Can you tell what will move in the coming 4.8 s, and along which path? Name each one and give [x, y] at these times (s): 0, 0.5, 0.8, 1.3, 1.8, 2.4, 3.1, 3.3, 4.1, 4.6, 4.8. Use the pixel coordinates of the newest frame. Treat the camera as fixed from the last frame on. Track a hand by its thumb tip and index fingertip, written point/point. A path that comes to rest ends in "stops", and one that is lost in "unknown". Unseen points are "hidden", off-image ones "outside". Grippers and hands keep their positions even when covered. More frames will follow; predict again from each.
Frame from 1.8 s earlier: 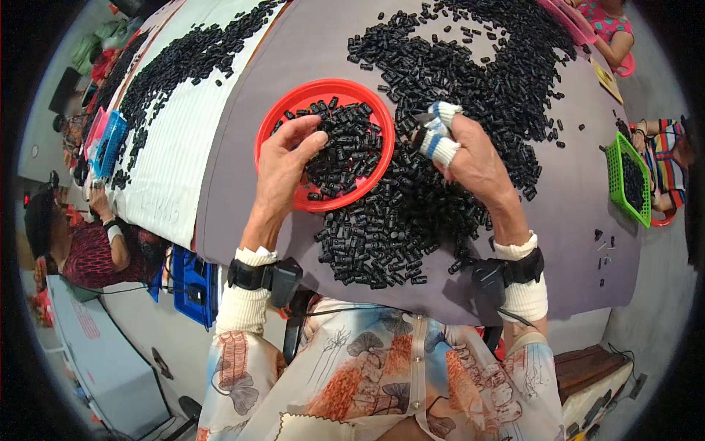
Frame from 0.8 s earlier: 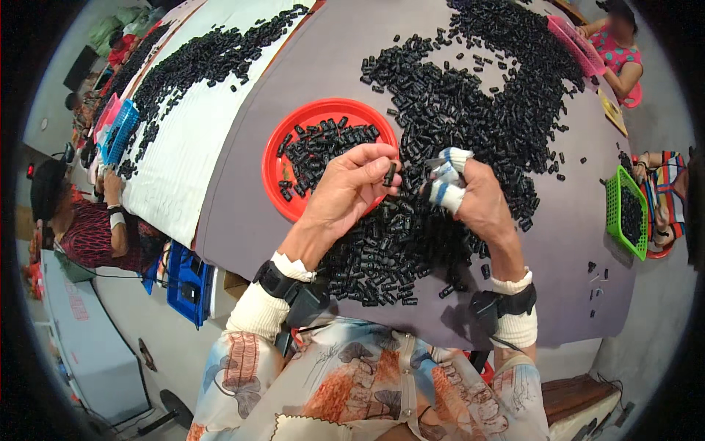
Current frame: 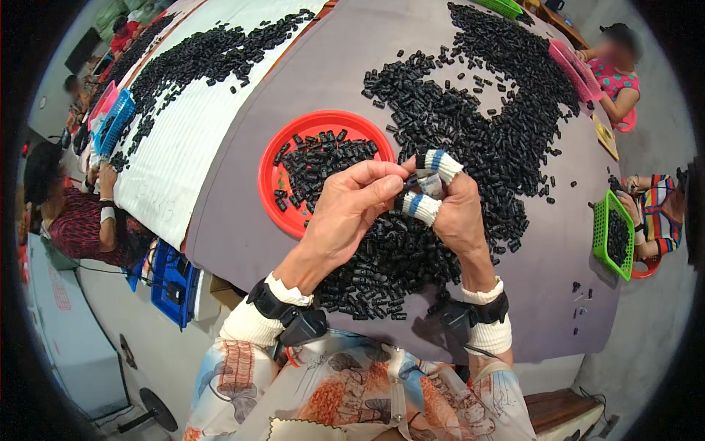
small trimming knife with wrapped handle: [427, 183] [428, 179] [432, 171] [430, 178] [418, 177] [412, 177] [408, 169] [405, 168] [400, 174] stops
small black plastic part: [405, 184] [403, 177] [405, 168] [398, 173] [390, 171] [387, 176] [380, 170] [374, 169] [382, 180] stops
left hand: [394, 178]/[400, 172] [390, 161]/[394, 163] [393, 164]/[398, 158] [386, 166]/[393, 151] [388, 174]/[393, 153] [385, 178]/[393, 155] [369, 165]/[383, 150] [364, 164]/[380, 149] [373, 166]/[389, 154] stops
right hand: [400, 199]/[405, 167] [401, 192]/[404, 171] [409, 179]/[409, 161] [400, 191]/[405, 167] [391, 191]/[401, 170] [385, 196]/[398, 170] [382, 187]/[392, 169] [378, 186]/[385, 170] [378, 201]/[396, 195] stops

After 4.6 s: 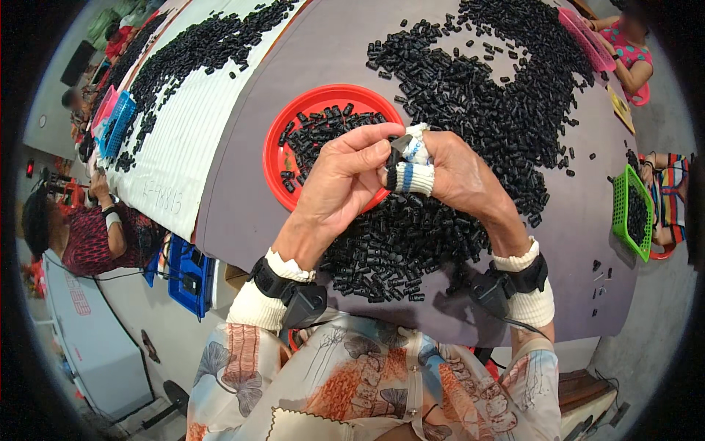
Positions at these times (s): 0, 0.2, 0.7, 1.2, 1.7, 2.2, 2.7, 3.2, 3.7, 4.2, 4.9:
small trimming knife with wrapped handle: [411, 148] [410, 150] [415, 149] [415, 153] [417, 151] [415, 152] [423, 143] [425, 140] [430, 142] stops
left hand: [384, 142]/[400, 128] [383, 139]/[399, 128] [383, 141]/[402, 128] [390, 144]/[406, 134] [386, 143]/[403, 131] [389, 142]/[405, 130] [396, 151]/[406, 135] [388, 145]/[403, 130] [384, 150]/[395, 127] [383, 147]/[399, 130] [384, 153]/[396, 140]
right hand: [389, 175]/[403, 170] [389, 175]/[401, 169] [391, 181]/[403, 171] [392, 183]/[402, 177] [391, 182]/[401, 176] [391, 181]/[403, 175] [392, 179]/[398, 161] [391, 174]/[400, 158] [394, 167]/[402, 159] [396, 166]/[402, 155] [396, 180]/[410, 169]

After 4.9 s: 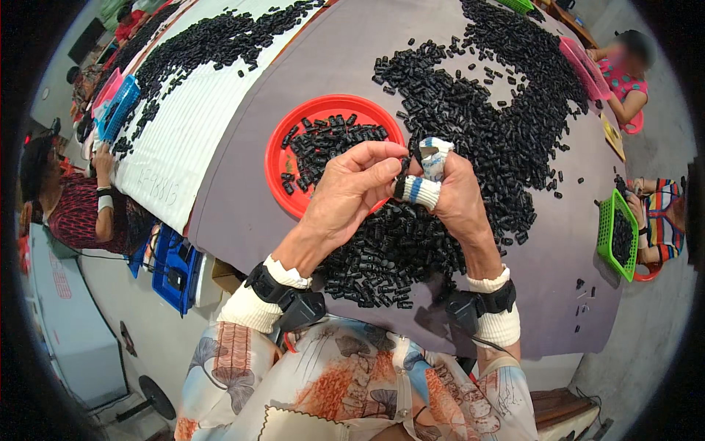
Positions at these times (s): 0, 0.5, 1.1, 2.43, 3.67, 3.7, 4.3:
small trimming knife with wrapped handle: [432, 160] [426, 169] [414, 171] [459, 172] [438, 143] stops
small black plastic part: [402, 166] [396, 173] [394, 179] hidden hidden hidden hidden
left hand: [391, 161]/[402, 152] [388, 158]/[400, 157] [389, 157]/[402, 155] [408, 248]/[409, 233] [390, 143]/[399, 124] [389, 143]/[399, 123] [401, 136]/[405, 116]
right hand: [398, 188]/[411, 180] [397, 195]/[407, 183] [389, 199]/[397, 186] [449, 183]/[448, 190] [410, 159]/[413, 143] [410, 158]/[413, 142] [406, 156]/[411, 134]

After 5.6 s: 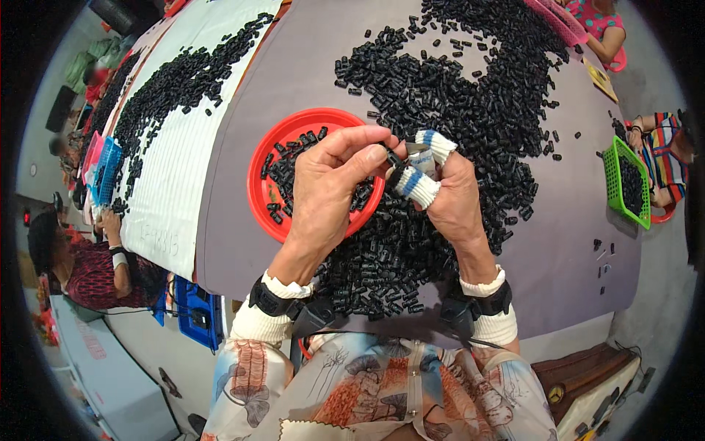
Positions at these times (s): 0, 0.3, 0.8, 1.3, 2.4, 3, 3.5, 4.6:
small trimming knife with wrapped handle: [422, 158] [425, 159] [422, 161] [417, 161] [391, 170] [389, 170] [394, 164] [386, 170]
small black plastic part: [392, 157] [391, 159] [388, 159] [384, 156] [370, 175] [371, 180] [371, 174] [366, 181]
left hand: [378, 149]/[385, 131] [378, 155]/[388, 138] [384, 162]/[379, 132] [374, 161]/[377, 138] [357, 168]/[370, 147] [360, 161]/[375, 148] [360, 158]/[376, 147] [356, 164]/[370, 152]
right hand: [394, 174]/[396, 147] [399, 175]/[399, 154] [396, 177]/[395, 153] [389, 179]/[394, 155] [371, 198]/[384, 184] [369, 194]/[378, 189] [371, 196]/[388, 189] [364, 204]/[375, 191]

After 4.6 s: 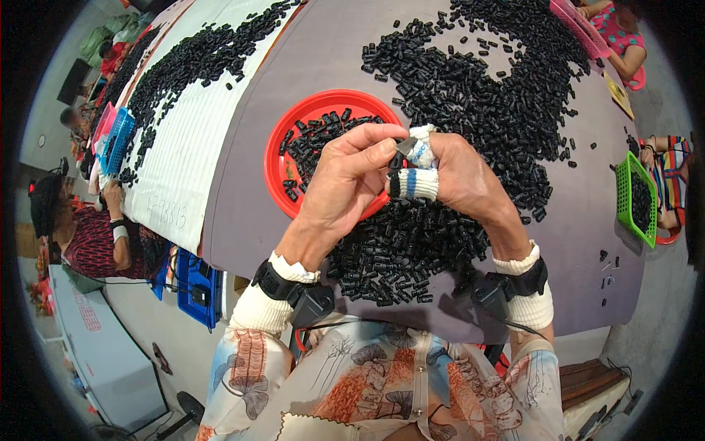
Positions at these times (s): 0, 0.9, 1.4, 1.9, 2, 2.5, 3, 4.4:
small trimming knife with wrapped handle: [415, 151] [414, 153] [420, 143] [418, 143] [416, 147] [408, 157] [459, 135] [428, 172]
left hand: [387, 141]/[401, 131] [387, 142]/[401, 134] [385, 140]/[401, 130] [386, 140]/[399, 133] [382, 139]/[397, 132] [386, 143]/[399, 139] [328, 137]/[338, 131] [405, 158]/[408, 150]
right hand: [391, 182]/[401, 172] [389, 181]/[399, 169] [392, 174]/[403, 169] [391, 175]/[399, 165] [390, 177]/[400, 169] [390, 182]/[405, 179] [447, 152]/[442, 155] [408, 187]/[407, 188]

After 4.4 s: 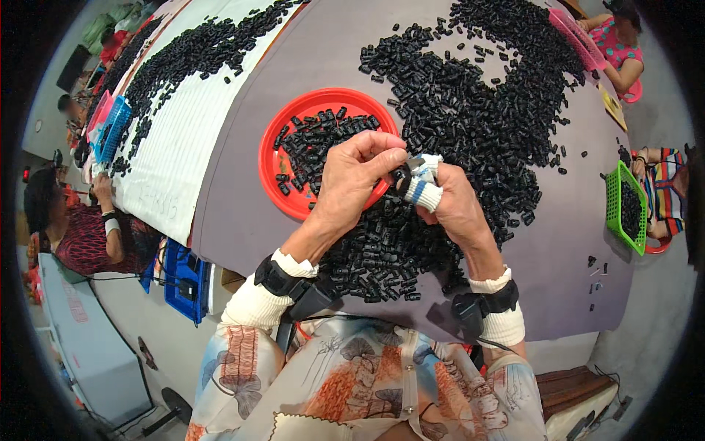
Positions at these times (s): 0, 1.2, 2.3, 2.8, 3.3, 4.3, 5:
small trimming knife with wrapped handle: [421, 170] [428, 157] [415, 153] [412, 156] [410, 157] [408, 159] [418, 145]
small black plastic part: [401, 174] [402, 159] [393, 158] [393, 162] [394, 165] [391, 167] [393, 159]
left hand: [399, 154]/[402, 147] [392, 149]/[402, 140] [381, 151]/[395, 133] [385, 148]/[399, 133] stops
right hand: [401, 183]/[399, 184] [397, 181]/[406, 160] [387, 182]/[406, 174] [390, 180]/[402, 175] [392, 179]/[401, 171] [387, 185]/[398, 174] [389, 175]/[399, 166]

